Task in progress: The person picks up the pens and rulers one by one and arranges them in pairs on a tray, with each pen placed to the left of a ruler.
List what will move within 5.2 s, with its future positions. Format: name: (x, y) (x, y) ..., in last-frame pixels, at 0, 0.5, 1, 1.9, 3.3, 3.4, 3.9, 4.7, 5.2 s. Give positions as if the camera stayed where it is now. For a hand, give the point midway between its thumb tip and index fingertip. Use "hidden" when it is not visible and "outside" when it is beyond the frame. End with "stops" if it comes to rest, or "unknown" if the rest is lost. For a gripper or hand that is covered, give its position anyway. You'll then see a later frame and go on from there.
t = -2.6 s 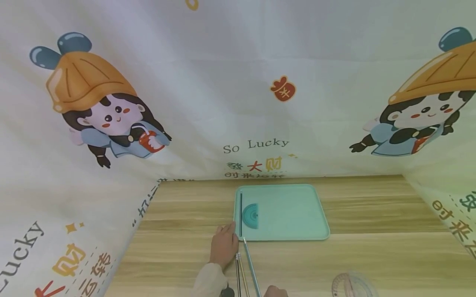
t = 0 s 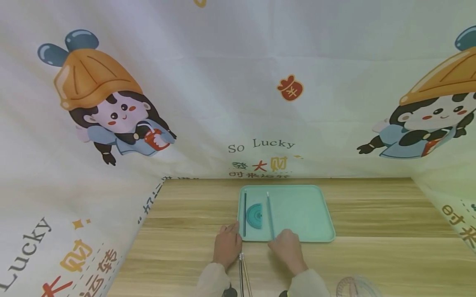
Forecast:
right hand: (269, 238) (264, 233) (262, 225) (257, 225) (258, 227) (258, 227) (258, 226) (261, 230) (266, 233)

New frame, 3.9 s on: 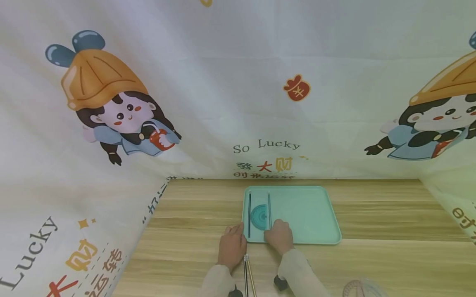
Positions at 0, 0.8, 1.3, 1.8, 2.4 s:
right hand: (263, 228) (266, 231) (271, 234) (278, 244) (294, 259)

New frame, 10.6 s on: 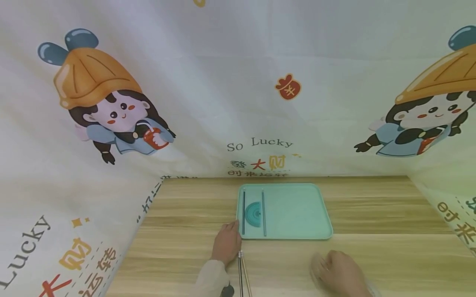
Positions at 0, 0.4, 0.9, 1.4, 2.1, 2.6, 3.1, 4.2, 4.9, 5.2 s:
clear grey protractor: (318, 269) (308, 261) (309, 263) (307, 262) (299, 243) (294, 242) (292, 234) (284, 214) (279, 207) (277, 208)
right hand: (310, 256) (304, 255) (301, 253) (299, 251) (296, 241) (290, 239) (287, 229) (281, 209) (275, 204) (273, 204)

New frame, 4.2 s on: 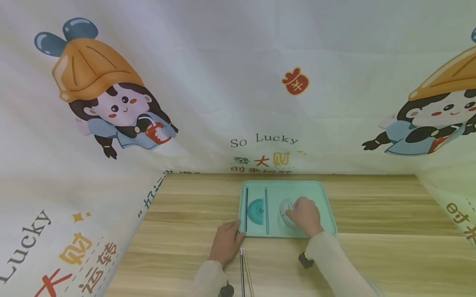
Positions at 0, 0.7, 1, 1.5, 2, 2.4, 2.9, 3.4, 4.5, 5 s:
clear grey protractor: (287, 212) (282, 205) (280, 206) (280, 207) (276, 208) stops
right hand: (284, 208) (278, 202) (276, 201) (275, 202) (271, 204) (271, 205) stops

